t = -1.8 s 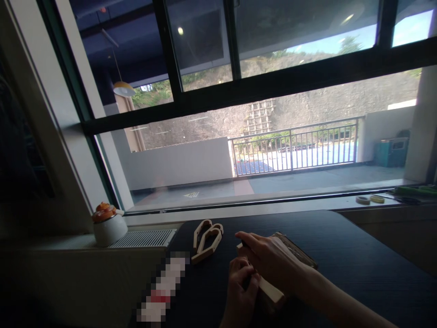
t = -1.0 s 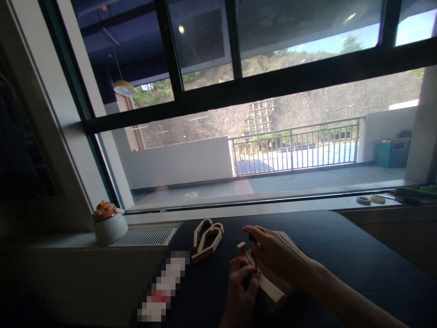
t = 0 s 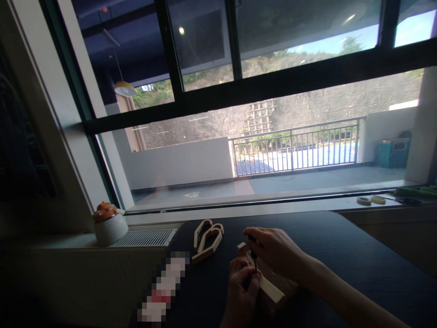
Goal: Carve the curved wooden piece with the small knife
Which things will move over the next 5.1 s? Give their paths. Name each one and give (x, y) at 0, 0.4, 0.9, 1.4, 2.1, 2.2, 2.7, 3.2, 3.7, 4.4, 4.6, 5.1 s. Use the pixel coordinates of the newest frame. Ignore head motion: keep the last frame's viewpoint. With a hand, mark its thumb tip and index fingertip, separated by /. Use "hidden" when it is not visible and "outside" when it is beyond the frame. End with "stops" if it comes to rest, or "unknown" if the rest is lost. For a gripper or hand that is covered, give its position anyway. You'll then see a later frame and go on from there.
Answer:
right hand: (250, 240)/(244, 236) (249, 239)/(249, 243) (249, 244)/(245, 241) (248, 246)/(240, 245) (251, 245)/(239, 232) (250, 244)/(241, 233) (249, 246)/(238, 243) (249, 243)/(244, 241) (253, 245)/(240, 235) stops

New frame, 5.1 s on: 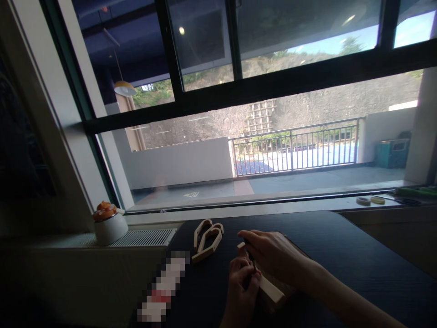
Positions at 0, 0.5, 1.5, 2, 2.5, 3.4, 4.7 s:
right hand: (249, 245)/(239, 236) (251, 244)/(239, 235) (250, 245)/(237, 235) (247, 248)/(242, 246) (251, 245)/(239, 236) stops

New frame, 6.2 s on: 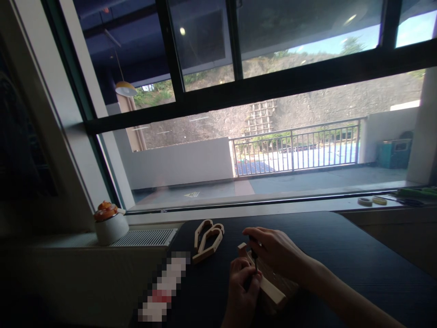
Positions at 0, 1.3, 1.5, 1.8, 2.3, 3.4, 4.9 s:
right hand: (251, 240)/(242, 234) (252, 241)/(245, 238) (248, 244)/(249, 246) (249, 242)/(249, 245) (255, 241)/(245, 232) (249, 244)/(238, 239) (252, 245)/(246, 241)

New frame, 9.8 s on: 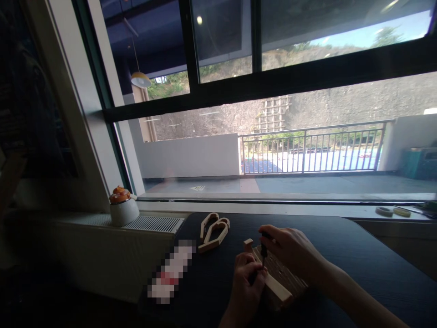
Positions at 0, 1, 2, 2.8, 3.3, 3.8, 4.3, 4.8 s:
left hand: (265, 269)/(268, 271) (264, 269)/(267, 270) (264, 270)/(268, 272) (264, 269)/(268, 272) (264, 269)/(268, 270) (265, 270)/(268, 272) (251, 268)/(251, 259) (252, 264)/(243, 249)
right hand: (263, 236)/(258, 234) (264, 238)/(259, 230) (256, 239)/(257, 237) (255, 242)/(255, 245) (259, 238)/(249, 230) (260, 236)/(251, 228) (261, 239)/(249, 230) (268, 242)/(258, 231)

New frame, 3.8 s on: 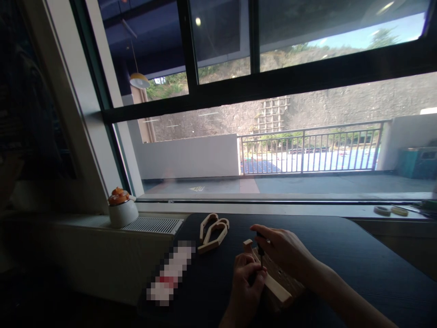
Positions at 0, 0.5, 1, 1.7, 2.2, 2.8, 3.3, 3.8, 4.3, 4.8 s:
small dark-handled knife tool: (261, 251) (260, 255) (266, 253) (294, 240) (277, 264) (275, 263) (274, 262) (273, 262) (273, 260) (269, 229)
curved light wooden piece: (268, 279) (265, 277) (265, 276) (268, 273) (263, 268) (261, 265) (260, 263) (259, 262) (260, 259) (256, 256)
dark brown wooden board: (283, 274) (283, 274) (283, 274) (281, 256) (291, 251) (289, 249) (289, 249) (290, 248) (293, 248) (283, 267)
left hand: (264, 270)/(267, 272) (250, 268)/(251, 259) (252, 264)/(243, 250) (276, 314)/(250, 264) (278, 308)/(257, 266) (269, 285)/(253, 254) (270, 282)/(257, 255) (265, 279)/(267, 267) (262, 274)/(265, 266) (269, 280)/(248, 252)
right hand: (259, 237)/(250, 228) (260, 240)/(248, 230) (267, 242)/(257, 231) (289, 234)/(287, 224) (270, 267)/(276, 277) (267, 266)/(273, 276) (268, 266)/(270, 274) (268, 267)/(271, 274) (268, 262)/(273, 273) (264, 224)/(262, 222)

